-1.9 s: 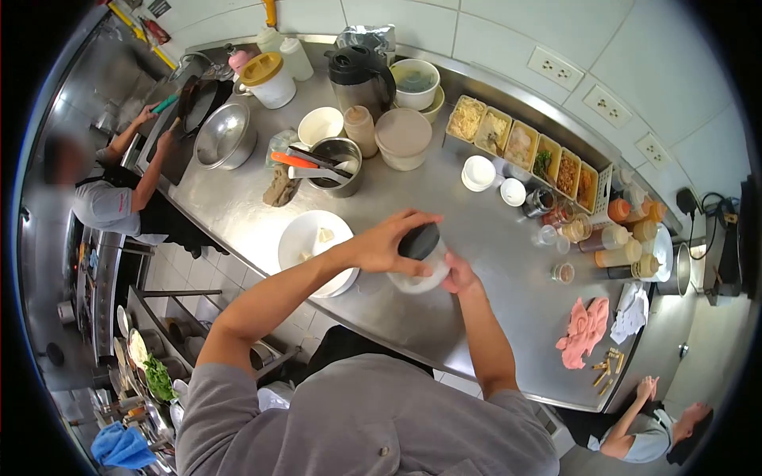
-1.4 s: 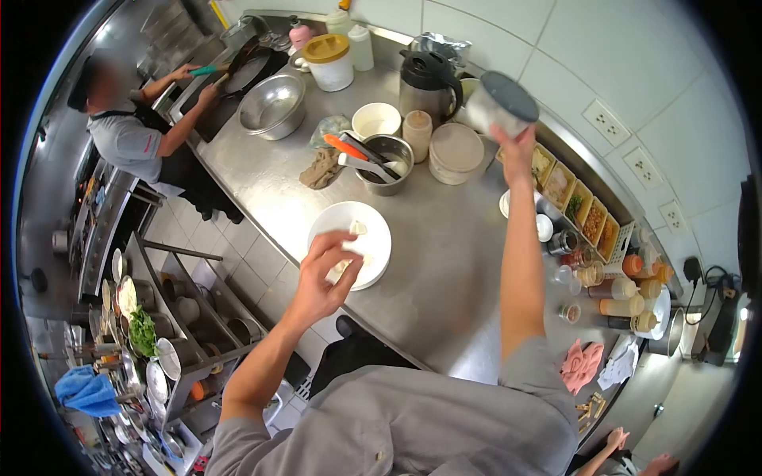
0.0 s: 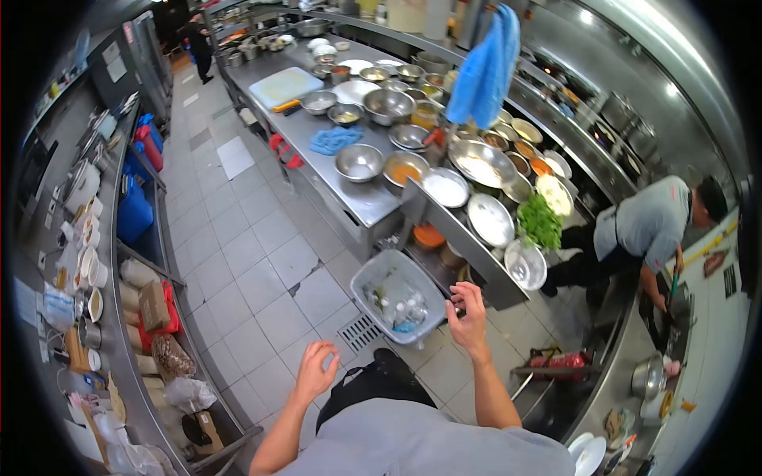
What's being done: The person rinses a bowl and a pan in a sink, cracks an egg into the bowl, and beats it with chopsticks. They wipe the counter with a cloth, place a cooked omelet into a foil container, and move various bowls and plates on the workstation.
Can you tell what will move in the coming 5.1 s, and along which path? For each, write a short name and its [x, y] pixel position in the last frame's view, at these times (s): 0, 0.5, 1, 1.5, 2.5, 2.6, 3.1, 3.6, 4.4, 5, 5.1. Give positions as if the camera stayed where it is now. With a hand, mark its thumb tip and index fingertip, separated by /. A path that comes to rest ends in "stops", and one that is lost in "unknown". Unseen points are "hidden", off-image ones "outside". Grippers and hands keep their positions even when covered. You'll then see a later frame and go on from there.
left hand: [338, 359]/[336, 353] [248, 320]/[243, 315] [236, 311]/[237, 317] [189, 214]/[189, 214] [204, 172]/[205, 175] [202, 168]/[203, 170] [204, 162]/[205, 164] [202, 167]/[204, 167] [232, 159]/[232, 161] [258, 211]/[259, 212] [263, 219]/[263, 218]
right hand: [449, 304]/[454, 290] [326, 194]/[325, 181] [310, 25]/[313, 17] outside outside outside outside outside [226, 280]/[224, 282] [253, 340]/[255, 342] [277, 339]/[281, 342]

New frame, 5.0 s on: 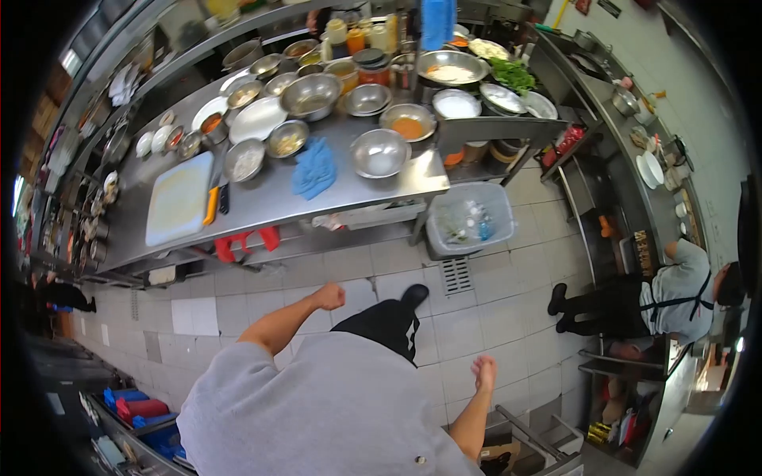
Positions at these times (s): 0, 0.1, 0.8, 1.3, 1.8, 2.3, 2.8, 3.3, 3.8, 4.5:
left hand: [340, 302]/[339, 302] [346, 302]/[343, 302] [526, 218]/[524, 219] [524, 212]/[517, 214] [518, 206]/[513, 210] [546, 225]/[543, 229] [573, 271]/[573, 273] [538, 249]/[537, 250] [554, 249]/[552, 251] [572, 260]/[571, 262]
right hand: [482, 359]/[482, 358] [500, 330]/[501, 327] [526, 369]/[525, 370] [601, 263]/[599, 261] [596, 214]/[593, 214] [586, 183]/[585, 185] [581, 183]/[580, 185] [585, 184]/[585, 186] [589, 200]/[590, 202] [579, 188]/[580, 191]

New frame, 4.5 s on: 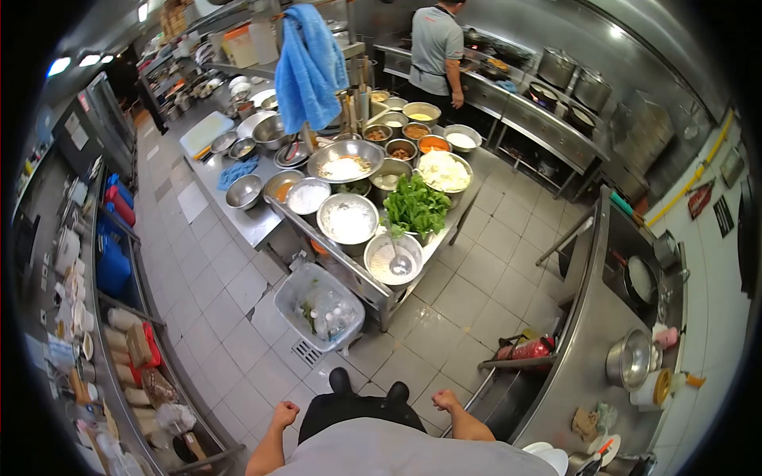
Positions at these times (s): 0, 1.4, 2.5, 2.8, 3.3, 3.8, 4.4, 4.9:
left hand: [297, 410]/[296, 411] [251, 412]/[254, 414] [318, 379]/[315, 379] [296, 393]/[297, 395] [310, 442]/[312, 441] [352, 459]/[355, 459] [284, 412]/[285, 413] [296, 371]/[296, 371]
right hand: [432, 396]/[432, 399] [351, 349]/[353, 350] [452, 386]/[450, 388] [442, 379]/[442, 382] [348, 351]/[350, 352] [316, 356]/[317, 359] [408, 337]/[406, 338] [443, 400]/[442, 404]

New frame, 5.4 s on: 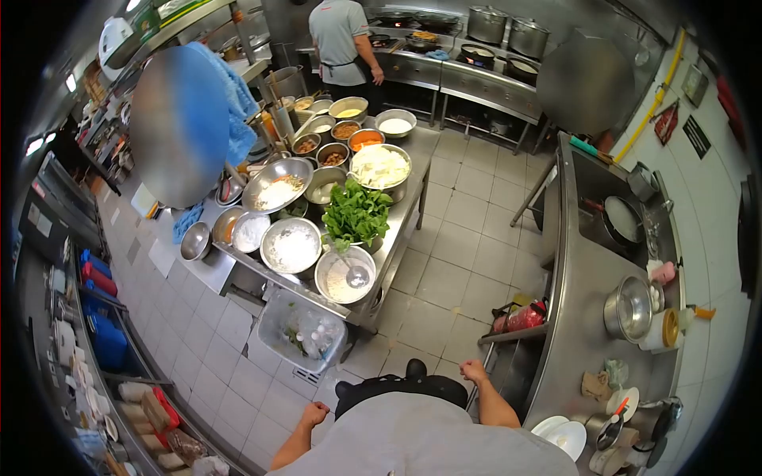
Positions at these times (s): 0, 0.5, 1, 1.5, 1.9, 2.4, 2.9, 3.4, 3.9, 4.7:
left hand: [327, 409]/[327, 410] [323, 393]/[321, 394] [317, 405]/[318, 406] [292, 447]/[293, 448] [243, 434]/[244, 433] [191, 417]/[192, 418] [185, 392]/[188, 394] [131, 285]/[133, 288] [133, 195]/[135, 195] [196, 131]/[197, 132]
right hand: [462, 367]/[459, 370] [462, 391]/[458, 393] [459, 375]/[457, 378] [379, 367]/[382, 368] [325, 383]/[330, 384] [260, 358]/[266, 360] [167, 310]/[172, 309] [143, 258]/[146, 257] [137, 214]/[141, 213] [148, 180]/[151, 179]

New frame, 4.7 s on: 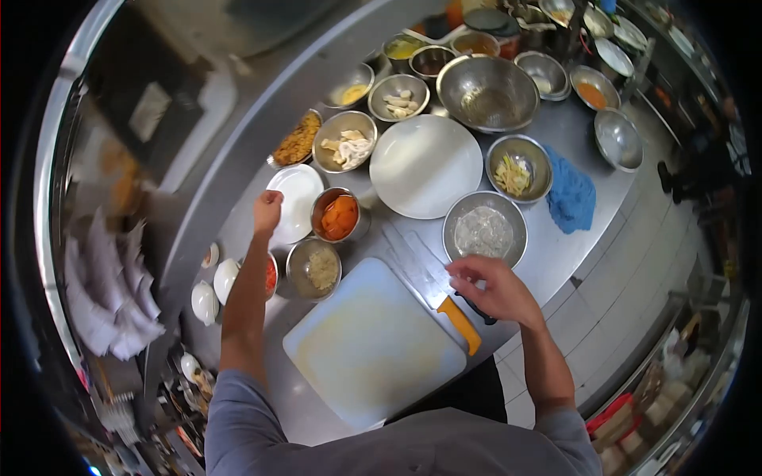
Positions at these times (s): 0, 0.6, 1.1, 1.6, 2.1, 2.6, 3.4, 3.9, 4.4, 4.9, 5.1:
round foil container: [295, 140] [295, 140] [291, 158] [288, 160] [280, 164] [267, 176] [583, 451] [662, 461] hidden hidden hidden
golden cooked omelet: [295, 139] [295, 139] [288, 154] [283, 159] [275, 158] [265, 153] [577, 371] [664, 449] [680, 441] hidden hidden
left hand: [279, 195]/[279, 196] [275, 165]/[272, 166] [270, 186]/[267, 182] [263, 181]/[268, 180] [257, 175]/[258, 167] [243, 175]/[239, 163] [506, 382]/[533, 351] [658, 445]/[668, 434] [686, 429]/[689, 423] unknown
right hand: [456, 282]/[453, 271] [297, 185]/[301, 166] [281, 160]/[301, 136] [291, 154]/[296, 151] [287, 151]/[297, 141] [285, 152]/[292, 132] [594, 423]/[624, 392] [649, 475]/[663, 464] [666, 459]/[670, 455] unknown

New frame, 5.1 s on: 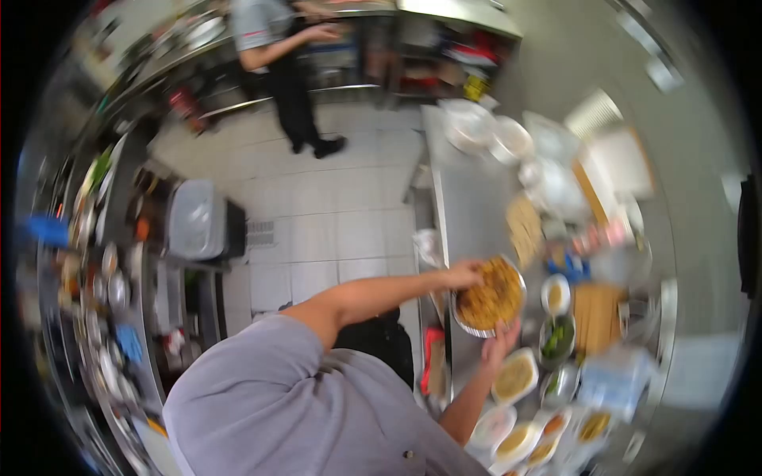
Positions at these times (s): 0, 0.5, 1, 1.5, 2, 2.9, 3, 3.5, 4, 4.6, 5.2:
left hand: [481, 283]/[489, 268] [311, 224]/[308, 227] [186, 184]/[189, 186] [166, 143]/[169, 146] [159, 159]/[160, 162] [193, 142]/[195, 144] [197, 144]/[198, 145] [225, 155]/[227, 165] [247, 159]/[243, 168] [233, 179]/[236, 182] [275, 185]/[278, 185]
right hand: [500, 322]/[515, 313] [390, 208]/[388, 200] [180, 134]/[178, 129] [184, 77]/[185, 75] [221, 111]/[222, 111] [194, 115]/[195, 116] [173, 121]/[172, 123] [102, 162]/[100, 163] stops

